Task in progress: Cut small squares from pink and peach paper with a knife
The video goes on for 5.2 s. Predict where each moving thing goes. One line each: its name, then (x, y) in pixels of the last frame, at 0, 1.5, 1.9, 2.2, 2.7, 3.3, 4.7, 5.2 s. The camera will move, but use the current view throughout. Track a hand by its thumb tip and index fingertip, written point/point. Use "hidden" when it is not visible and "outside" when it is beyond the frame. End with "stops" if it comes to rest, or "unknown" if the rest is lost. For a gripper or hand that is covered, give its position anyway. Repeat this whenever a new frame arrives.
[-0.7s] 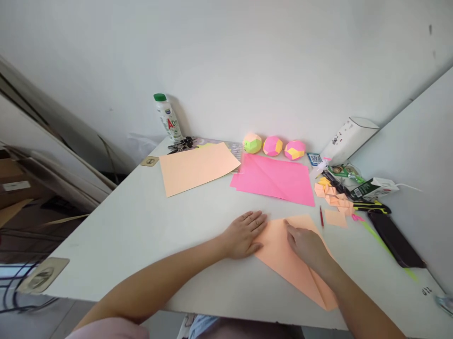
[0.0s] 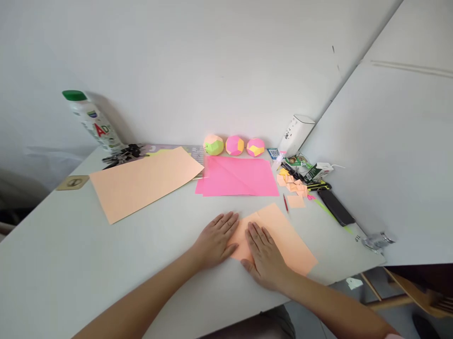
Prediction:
red pen refill: (286, 203) hidden (285, 197) (263, 203) (256, 205) (256, 208) stops
diagonally folded peach paper sheet: (273, 241) (249, 248) stops
left hand: (238, 245)/(240, 221) (259, 267)/(247, 223) stops
right hand: (243, 261)/(246, 231) (286, 203)/(284, 194) (287, 204)/(282, 204) (267, 210)/(261, 203) (244, 204)/(246, 210) (243, 208)/(249, 209) stops

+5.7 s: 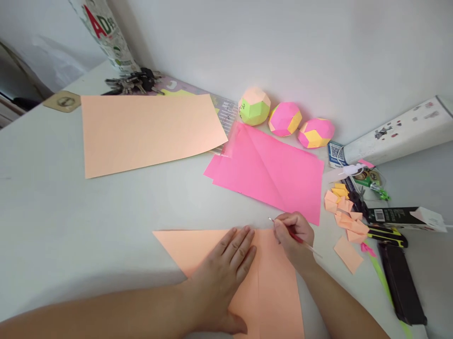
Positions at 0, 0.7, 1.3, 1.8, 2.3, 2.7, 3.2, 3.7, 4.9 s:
red pen refill: (296, 238) (314, 230) (310, 226) (309, 227) (299, 282) outside outside outside outside
diagonally folded peach paper sheet: (246, 278) (243, 241) (243, 234) stops
left hand: (253, 331)/(257, 249) (238, 280)/(253, 222) (240, 318)/(249, 240) (240, 321)/(249, 238) (238, 322)/(246, 247) (239, 322)/(245, 245) (238, 318)/(244, 244) (239, 321)/(243, 244) (239, 322)/(244, 244)
right hand: (277, 221)/(284, 228) (299, 211)/(300, 218) (294, 211)/(298, 217) (293, 210)/(296, 217) unknown

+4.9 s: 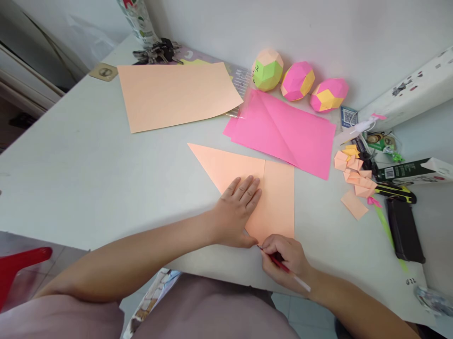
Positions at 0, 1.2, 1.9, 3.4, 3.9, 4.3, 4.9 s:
red pen refill: (285, 269) (310, 217) (290, 179) (303, 173) (300, 183) (298, 191) (295, 201)
small peach paper square: (355, 205) (355, 205) (355, 205) (355, 205) (333, 199) (314, 194) (285, 185)
diagonally folded peach paper sheet: (254, 191) (257, 205) (252, 203) stops
left hand: (258, 242)/(260, 191) (263, 212)/(259, 193) (266, 211)/(264, 191) stops
right hand: (266, 251)/(268, 260) (292, 203)/(294, 209) (276, 172)/(280, 177) (292, 159)/(287, 164) (351, 203)/(338, 198) (357, 218)/(346, 208) (294, 194)/(286, 199)

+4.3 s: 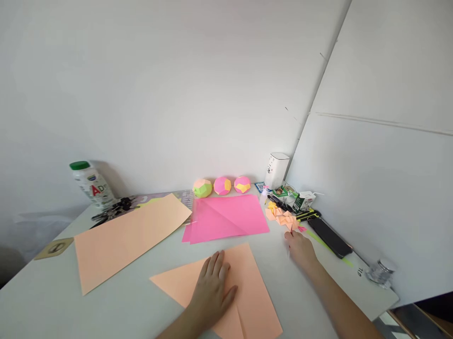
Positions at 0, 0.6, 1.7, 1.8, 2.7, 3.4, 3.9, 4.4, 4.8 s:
red pen refill: (246, 250) (250, 259) (255, 270) (255, 270) (256, 264) (256, 261) (259, 258) stops
small peach paper square: (260, 244) (239, 252) (236, 259) (235, 260) (240, 256) stops
left hand: (233, 283)/(230, 269) (232, 284)/(230, 269) (226, 295)/(230, 267) (227, 293)/(230, 268) (230, 276)/(241, 261) (231, 278)/(242, 264) (230, 276)/(241, 265) stops
right hand: (295, 243)/(287, 240) (246, 254)/(243, 262) (246, 272)/(245, 279) (245, 273)/(245, 279) (254, 259)/(246, 260) (252, 259)/(245, 260) (250, 255)/(247, 258) stops

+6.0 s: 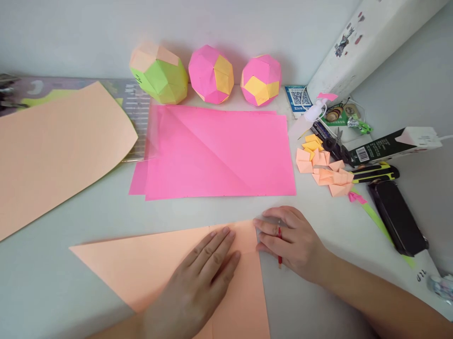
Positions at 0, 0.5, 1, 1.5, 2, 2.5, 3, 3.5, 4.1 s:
red pen refill: (280, 245) (280, 248) (277, 257) (248, 253) (243, 240) (247, 230) (245, 231) stops
left hand: (218, 271)/(240, 258) (219, 273)/(237, 257) (228, 274)/(238, 255) (240, 282)/(238, 250) (241, 279)/(237, 242) stops
right hand: (259, 237)/(263, 244) (260, 237)/(264, 245) (265, 240)/(261, 245) (253, 254)/(218, 228) (217, 229)/(217, 235) (220, 224)/(228, 231) (216, 225)/(226, 234) stops

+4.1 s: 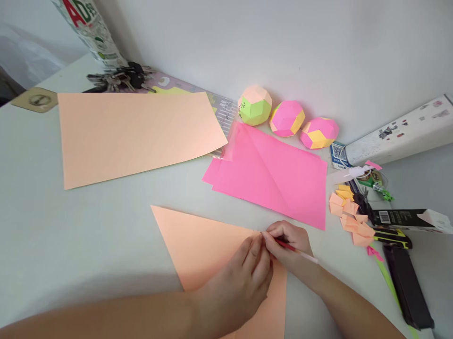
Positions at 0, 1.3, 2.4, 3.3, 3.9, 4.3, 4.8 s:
red pen refill: (290, 248) (315, 246) (300, 308) outside outside outside hidden
small peach paper square: hidden hidden (274, 263) (255, 309) (256, 320) (250, 307) (251, 309)
left hand: (266, 288)/(272, 256) (267, 280)/(272, 264) (237, 262)/(241, 228) (217, 237)/(217, 211) (233, 280)/(239, 246) (237, 300)/(252, 267) (237, 299)/(252, 267)
right hand: (265, 234)/(271, 245) (306, 223)/(301, 229) (288, 284)/(278, 279) (278, 320)/(269, 328) outside outside/(260, 329) (278, 329)/(268, 332)

